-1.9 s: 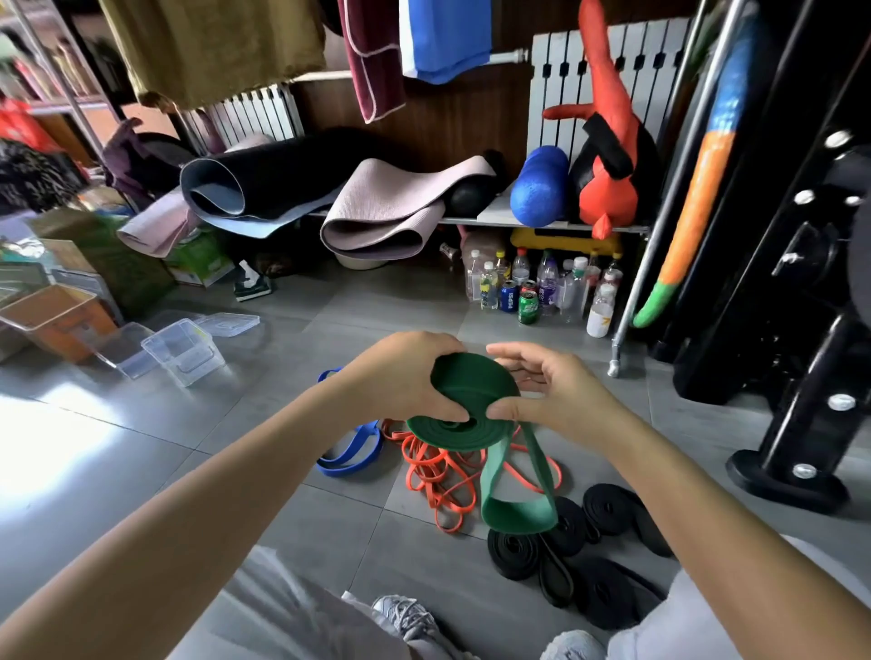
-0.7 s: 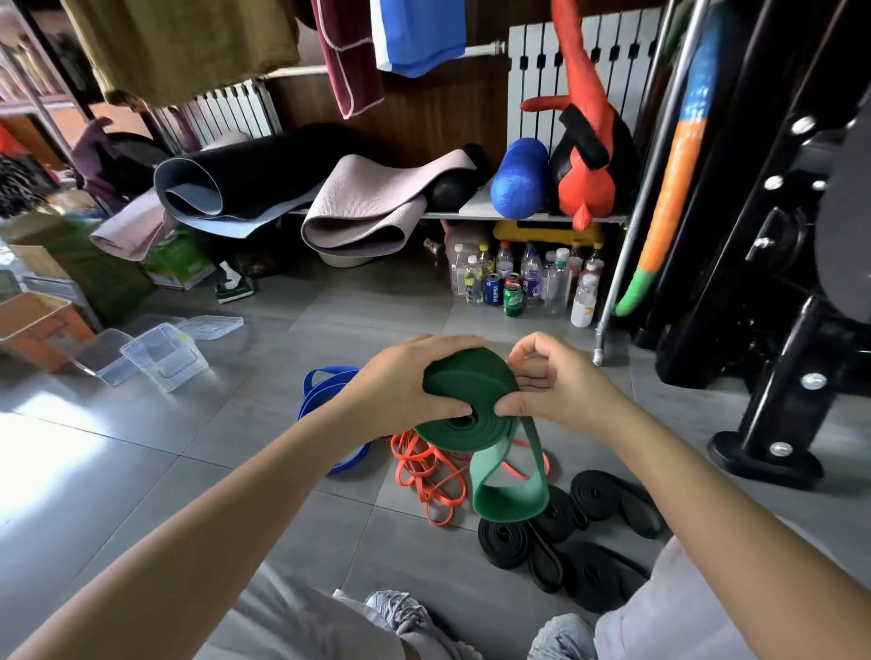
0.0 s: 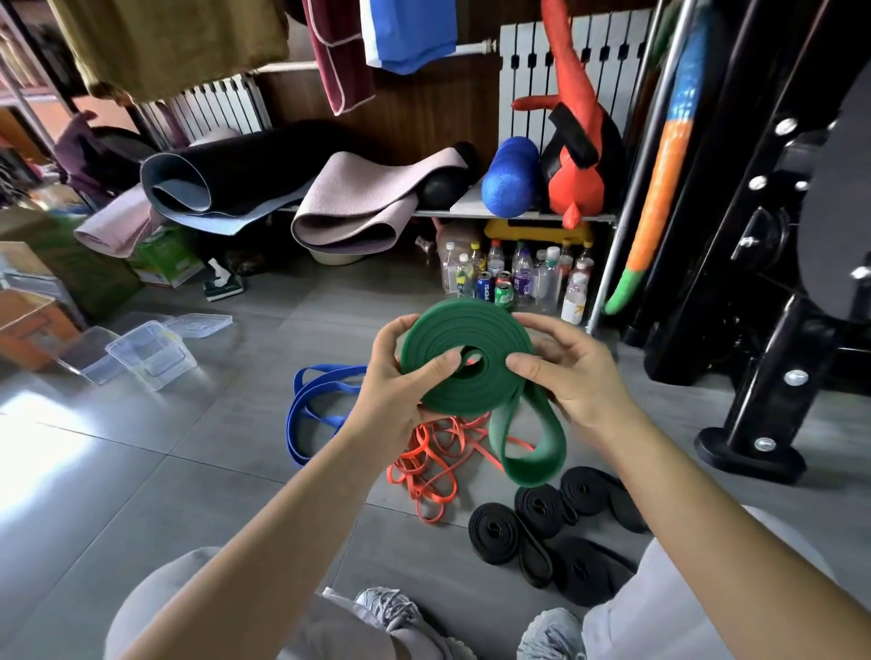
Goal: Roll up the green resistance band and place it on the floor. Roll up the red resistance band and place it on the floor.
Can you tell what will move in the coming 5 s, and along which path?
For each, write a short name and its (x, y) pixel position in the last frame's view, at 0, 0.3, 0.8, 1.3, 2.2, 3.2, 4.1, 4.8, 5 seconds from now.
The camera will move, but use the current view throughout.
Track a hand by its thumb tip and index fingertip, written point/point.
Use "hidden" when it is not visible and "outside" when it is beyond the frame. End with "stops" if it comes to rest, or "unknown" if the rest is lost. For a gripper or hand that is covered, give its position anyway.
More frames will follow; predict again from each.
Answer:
green resistance band: (467, 361) (470, 389) (464, 386) (504, 343) (592, 380) (582, 437) stops
red resistance band: (435, 459) (435, 459) (435, 459) (435, 459) (435, 459) (435, 459) (486, 337) (325, 253) (299, 241)
left hand: (461, 356)/(435, 325) (472, 389)/(481, 299) (460, 375)/(456, 319) (497, 324)/(490, 278) (572, 366)/(566, 387) (547, 434)/(551, 437) (482, 378)/(478, 375) (378, 257)/(371, 259) (358, 265)/(353, 269)
right hand: (508, 361)/(506, 316) (501, 382)/(500, 332) (516, 362)/(500, 338) (509, 338)/(528, 309) (592, 393)/(608, 401) (584, 443)/(607, 450) (491, 397)/(497, 390) (451, 290)/(450, 294) (439, 214)/(437, 225)

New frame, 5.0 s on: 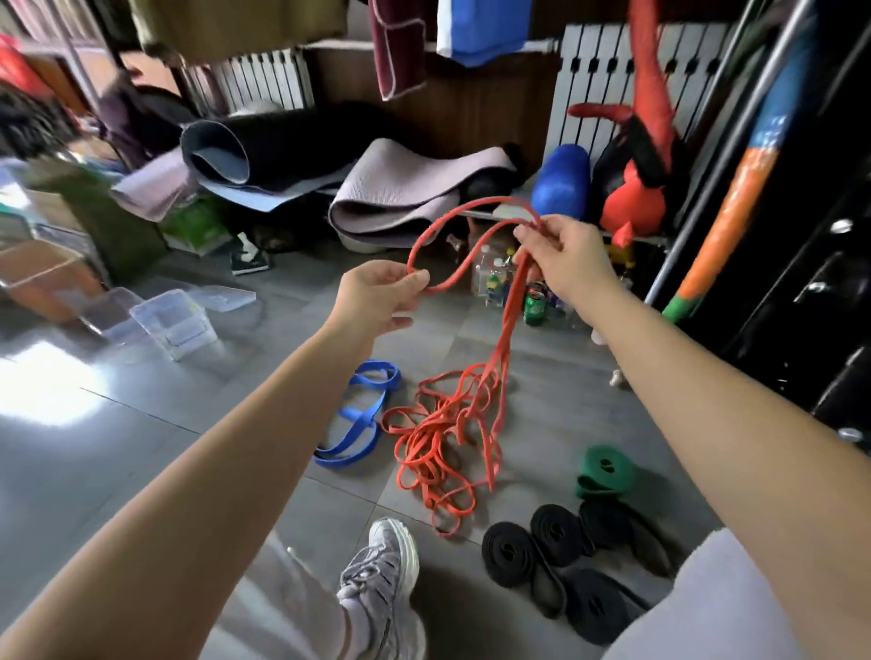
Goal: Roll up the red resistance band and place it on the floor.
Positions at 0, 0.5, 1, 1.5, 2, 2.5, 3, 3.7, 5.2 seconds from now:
red resistance band: (510, 293) (509, 262) (567, 269) (520, 308) (523, 420) (515, 416) (543, 448) (517, 464) (514, 468)
left hand: (429, 272)/(422, 276) (490, 262)/(490, 258) (465, 428)/(472, 434) (538, 234)/(556, 232) (477, 386)/(481, 385) (501, 393)/(454, 371) (473, 440)/(464, 433) (528, 451)/(541, 433) (521, 472)/(522, 430)
right hand: (521, 227)/(519, 239) (557, 149)/(544, 166) (598, 214)/(591, 229) (497, 295)/(508, 290) (554, 321)/(556, 300) (546, 377)/(533, 371) (566, 432)/(553, 422) (510, 478)/(509, 456) (524, 479)/(510, 464)

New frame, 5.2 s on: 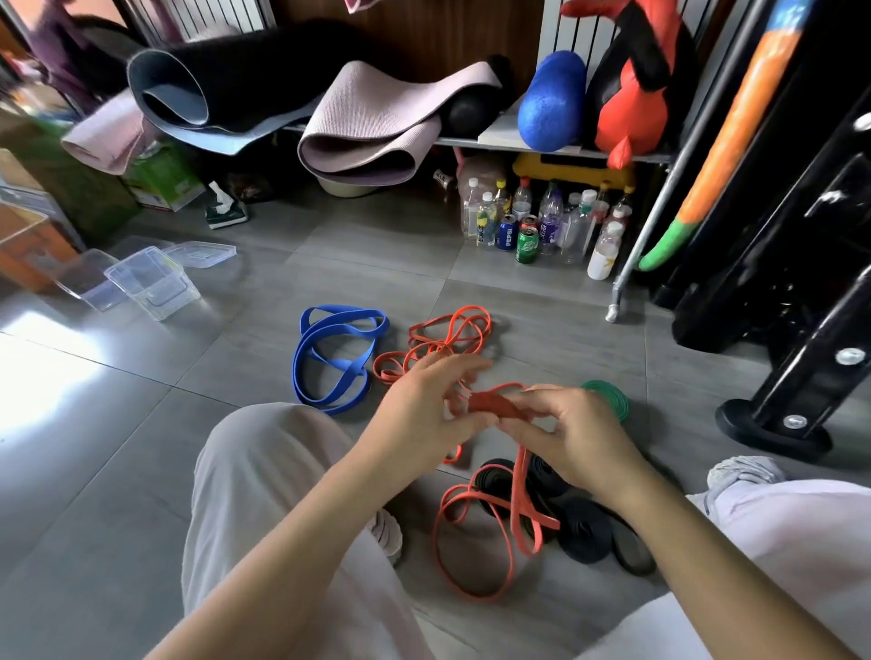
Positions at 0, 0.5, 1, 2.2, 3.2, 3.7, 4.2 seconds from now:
red resistance band: (495, 408) (494, 382) (497, 393) (505, 392) (508, 405) (513, 384) (514, 388)
left hand: (491, 412)/(493, 368) (492, 391)/(495, 374) (491, 406)/(487, 377) (494, 395)/(490, 359) (509, 405)/(509, 356) (505, 384)/(492, 354) (496, 386)/(519, 352)
right hand: (493, 419)/(480, 405) (486, 398)/(489, 371) (494, 407)/(489, 388) (501, 407)/(502, 385) (509, 419)/(505, 405) (526, 396)/(526, 371) (518, 405)/(519, 378)

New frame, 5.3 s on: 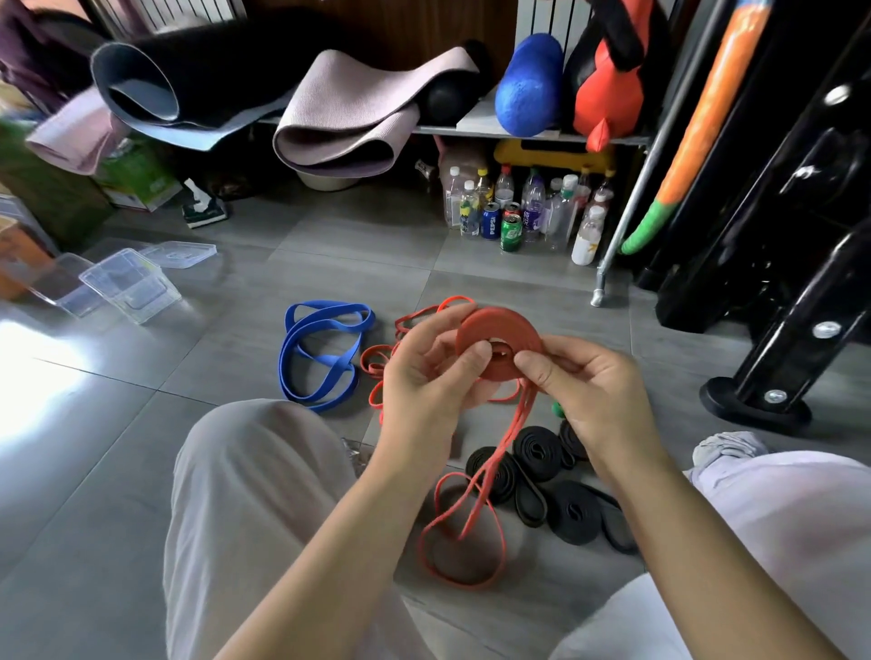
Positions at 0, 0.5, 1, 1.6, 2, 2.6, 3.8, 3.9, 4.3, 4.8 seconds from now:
red resistance band: (498, 343) (498, 372) (505, 339) (485, 351) (491, 361) (503, 297) (538, 294) (542, 295) (541, 333) (527, 297)
left hand: (497, 348)/(477, 312) (478, 369)/(512, 333) (501, 346)/(478, 311) (472, 351)/(471, 285) (493, 362)/(485, 312) (503, 302)/(497, 251) (529, 300)/(530, 260) (532, 301)/(536, 260) (525, 336)/(550, 295) (524, 303)/(519, 260)
right hand: (512, 358)/(518, 340) (502, 379)/(499, 354) (525, 352)/(519, 327) (504, 378)/(504, 343) (503, 380)/(505, 351) (526, 320)/(521, 296) (552, 306)/(550, 292) (558, 308)/(554, 295) (540, 337)/(539, 315) (552, 313)/(546, 296)

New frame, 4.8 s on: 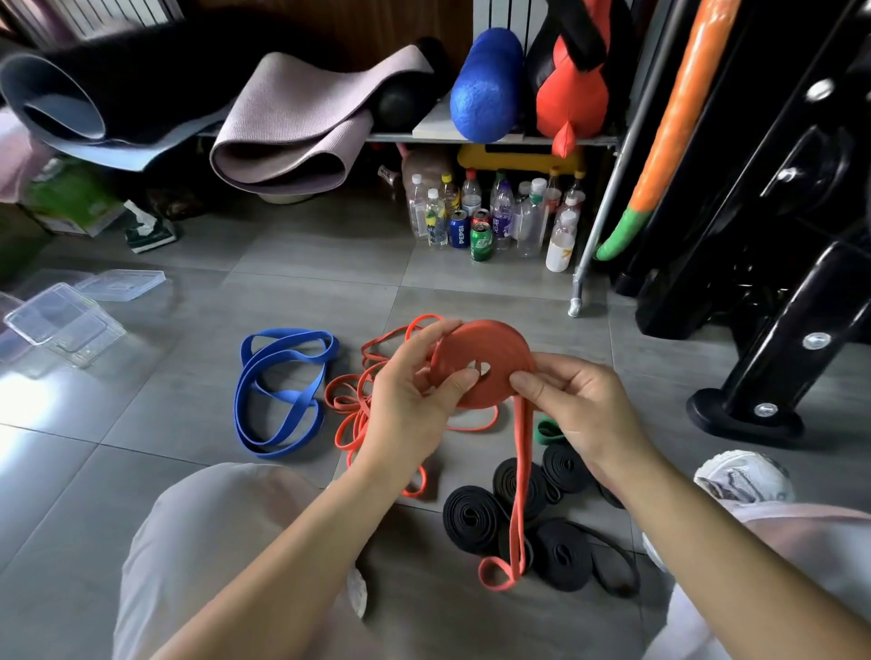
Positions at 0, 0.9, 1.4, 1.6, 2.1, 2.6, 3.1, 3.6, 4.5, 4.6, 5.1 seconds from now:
red resistance band: (482, 365) (481, 399) (480, 404) (470, 379) (485, 408) (472, 396) (480, 395) (494, 429) (491, 404) (499, 417) (474, 381)
left hand: (479, 370)/(467, 323) (463, 388)/(471, 351) (464, 401)/(488, 351) (462, 377)/(466, 330) (489, 404)/(490, 362) (462, 382)/(458, 355) (467, 382)/(462, 356) (485, 428)/(508, 367) (480, 401)/(486, 354) (486, 414)/(507, 366) (458, 379)/(465, 331)
right hand: (513, 383)/(505, 360) (508, 405)/(503, 383) (502, 412)/(499, 390) (505, 404)/(500, 379) (508, 411)/(501, 389) (505, 400)/(507, 378) (515, 391)/(517, 375) (498, 426)/(497, 413) (505, 407)/(500, 379) (501, 416)/(494, 392) (504, 395)/(508, 370)

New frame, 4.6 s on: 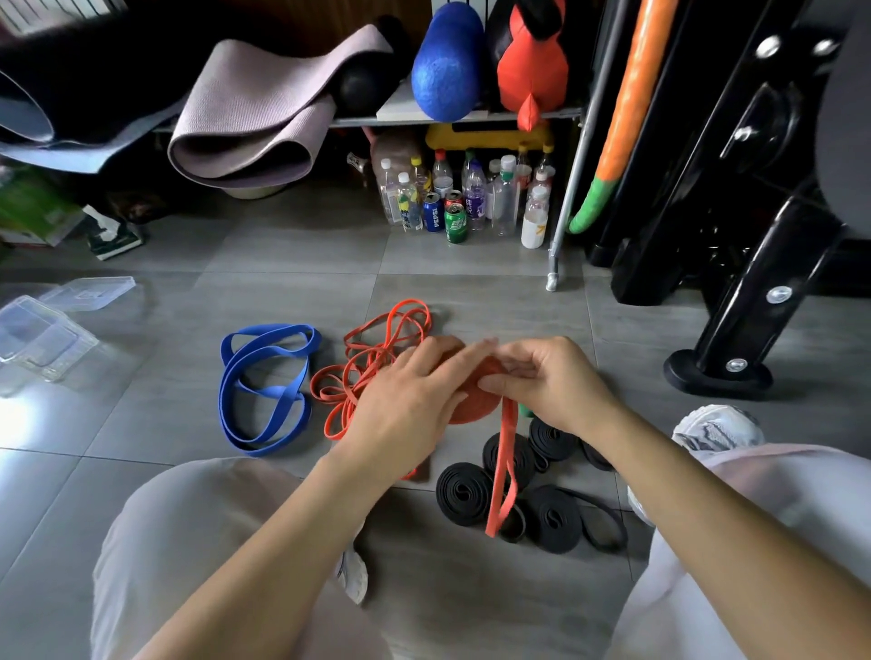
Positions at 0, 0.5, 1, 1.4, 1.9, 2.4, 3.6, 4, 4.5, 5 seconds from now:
red resistance band: (475, 386) (447, 353) (467, 398) (448, 364) (465, 395) (417, 323) (434, 348) (378, 332) (440, 387) (461, 401)
left hand: (462, 385)/(479, 337) (432, 352)/(433, 304) (451, 400)/(485, 350) (424, 362)/(437, 311) (449, 402)/(465, 343) (398, 336)/(380, 276) (409, 344)/(417, 293) (352, 331)/(349, 276) (419, 382)/(449, 346) (445, 395)/(464, 352)
right hand: (478, 386)/(468, 362) (478, 365)/(479, 339) (472, 386)/(463, 362) (473, 378)/(471, 354) (476, 386)/(466, 367) (481, 377)/(477, 361) (495, 402)/(489, 389) (514, 381)/(522, 379) (476, 422)/(492, 358) (493, 397)/(478, 368)

